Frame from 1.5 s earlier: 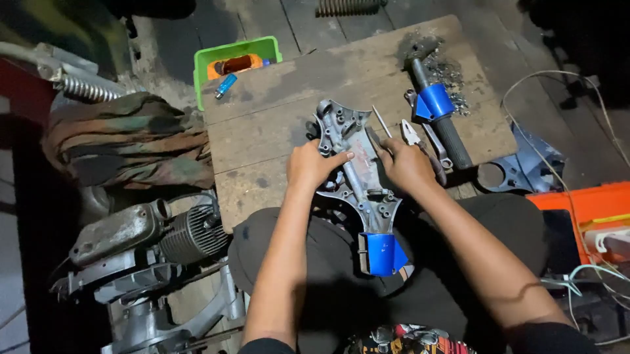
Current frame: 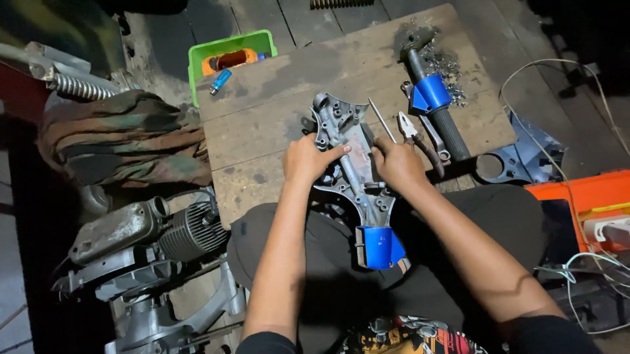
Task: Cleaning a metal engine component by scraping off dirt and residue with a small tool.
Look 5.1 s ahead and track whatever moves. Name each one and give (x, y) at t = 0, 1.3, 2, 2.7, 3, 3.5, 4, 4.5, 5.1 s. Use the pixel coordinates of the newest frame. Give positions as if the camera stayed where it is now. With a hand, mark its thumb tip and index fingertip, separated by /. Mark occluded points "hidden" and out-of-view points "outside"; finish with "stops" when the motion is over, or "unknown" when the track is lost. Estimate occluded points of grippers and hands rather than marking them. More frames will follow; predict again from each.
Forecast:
dark flat metal file: (373, 141) (373, 156) (375, 165) (380, 165) (371, 157) (380, 171) (376, 178) (374, 178) (375, 184)
left hand: (347, 151)/(321, 145) (351, 153)/(321, 146) (352, 153)/(325, 152) (351, 153)/(323, 153) (349, 153)/(321, 152) (349, 153)/(321, 152) (348, 159)/(321, 153) (341, 165)/(319, 158) (335, 161)/(315, 157)
right hand: (376, 152)/(376, 146) (383, 164)/(378, 157) (387, 171)/(383, 167) (391, 171)/(386, 164) (383, 166)/(379, 156) (390, 179)/(386, 172) (391, 194)/(383, 182) (393, 200)/(380, 183) (391, 199)/(384, 187)

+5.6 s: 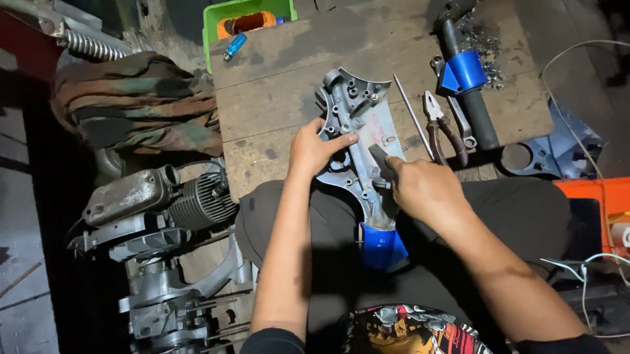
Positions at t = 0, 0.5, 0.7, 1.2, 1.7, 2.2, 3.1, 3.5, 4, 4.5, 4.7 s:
dark flat metal file: (386, 164) (383, 155) (374, 155) (374, 155) (416, 99) (420, 103) (425, 120) (425, 122) (430, 124) stops
left hand: (355, 139)/(332, 136) (354, 139)/(330, 135) (344, 135)/(324, 134) (321, 129)/(315, 139) (326, 128)/(321, 136) (326, 126)/(323, 136) (323, 119)/(318, 132) (325, 120)/(318, 131) (328, 125)/(320, 133) stops
right hand: (402, 177)/(393, 163) (397, 166)/(389, 154) (392, 171)/(383, 157) (388, 164)/(384, 142) (408, 101)/(411, 103) (413, 97)/(425, 100) (409, 111)/(421, 120) (405, 114)/(419, 120) (418, 114)/(429, 123) (422, 119)/(430, 127) (415, 119)/(425, 128)

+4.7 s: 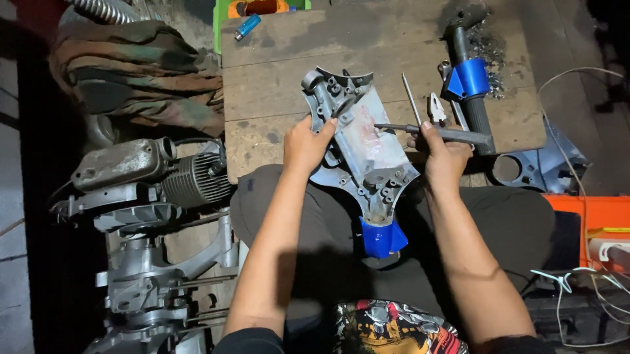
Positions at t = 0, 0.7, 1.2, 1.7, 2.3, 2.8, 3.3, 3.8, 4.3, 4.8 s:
dark flat metal file: (433, 132) (431, 132) (430, 132) (449, 119) (401, 162) (389, 152) (384, 150) (378, 146) (378, 147) (373, 135)
left hand: (333, 122)/(324, 131) (333, 125)/(321, 132) (333, 124)/(322, 129) (332, 120)/(326, 126) (339, 122)/(328, 127) (350, 124)/(330, 125) (355, 127)/(329, 125) (348, 126)/(325, 126) stops
right hand: (418, 122)/(427, 132) (420, 125)/(429, 135) (417, 120)/(434, 130) (423, 114)/(433, 117) (416, 173)/(408, 153) (407, 173)/(397, 151) (399, 175)/(390, 154) (394, 176)/(386, 150) (394, 172)/(386, 152) (388, 153)/(379, 140)

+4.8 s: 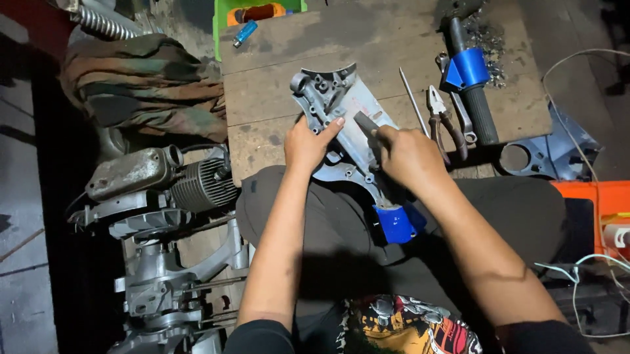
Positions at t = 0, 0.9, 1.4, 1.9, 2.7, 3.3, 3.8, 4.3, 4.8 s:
left hand: (345, 122)/(321, 124) (346, 123)/(322, 125) (343, 124)/(322, 125) (344, 126)/(324, 126) (347, 130)/(323, 131) (347, 129)/(324, 128) (333, 117)/(323, 128) stops
right hand: (388, 151)/(379, 138) (388, 154)/(379, 141) (385, 154)/(374, 138) (388, 148)/(376, 133) (393, 158)/(383, 143) (384, 153)/(375, 139) (392, 152)/(384, 139) (387, 158)/(381, 146) (381, 161)/(374, 147)

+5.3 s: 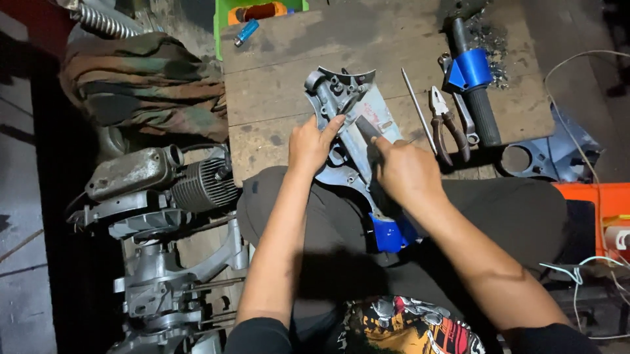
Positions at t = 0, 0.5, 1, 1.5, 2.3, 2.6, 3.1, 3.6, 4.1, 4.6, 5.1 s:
dark flat metal file: (372, 135) (378, 138) (382, 144) (382, 140) (374, 134) (384, 126) (379, 124) (373, 134) (373, 138) (366, 139) (368, 147)
left hand: (341, 117)/(328, 130) (342, 117)/(331, 131) (345, 113)/(332, 127) (359, 126)/(333, 124) (359, 123)/(336, 122) (360, 125)/(337, 122) (360, 124)/(337, 122) (358, 123)/(333, 122) (354, 126)/(332, 124) (335, 111)/(327, 125) (335, 112)/(325, 125)
right hand: (385, 162)/(379, 149) (391, 158)/(384, 144) (400, 157)/(388, 145) (399, 154)/(388, 142) (387, 149)/(380, 134) (399, 141)/(391, 127) (389, 145)/(388, 129) (386, 155)/(380, 136) (390, 154)/(382, 140) (381, 156)/(374, 142) (384, 156)/(374, 145)

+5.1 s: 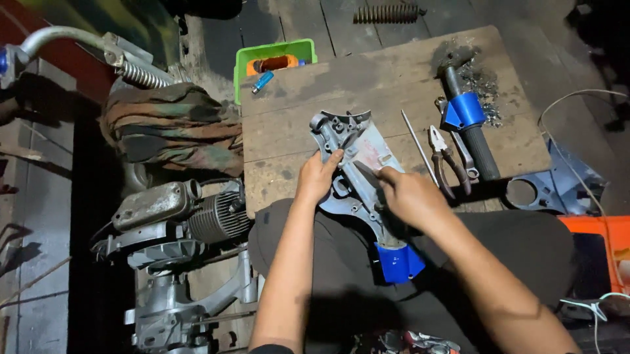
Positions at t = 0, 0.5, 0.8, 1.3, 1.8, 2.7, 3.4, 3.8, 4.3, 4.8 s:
gray metal housing with blue end: (363, 188) (361, 189) (363, 187) (359, 189) (350, 194) stops
dark flat metal file: (374, 179) (377, 183) (371, 177) (371, 183) (362, 193) (360, 197) (358, 194) (359, 199) (361, 199) (360, 192)
left hand: (342, 148)/(334, 161) (342, 153)/(334, 163) (343, 154)/(336, 163) (341, 155)/(334, 162) (336, 163)/(329, 161) stops
right hand: (389, 187)/(380, 178) (393, 185)/(385, 181) (387, 181)/(379, 177) (386, 185)/(378, 183) (380, 199)/(371, 193) (375, 206)/(366, 194) (373, 204)/(366, 196) (376, 208)/(370, 200) (377, 208)/(371, 201) (373, 201)/(367, 192)

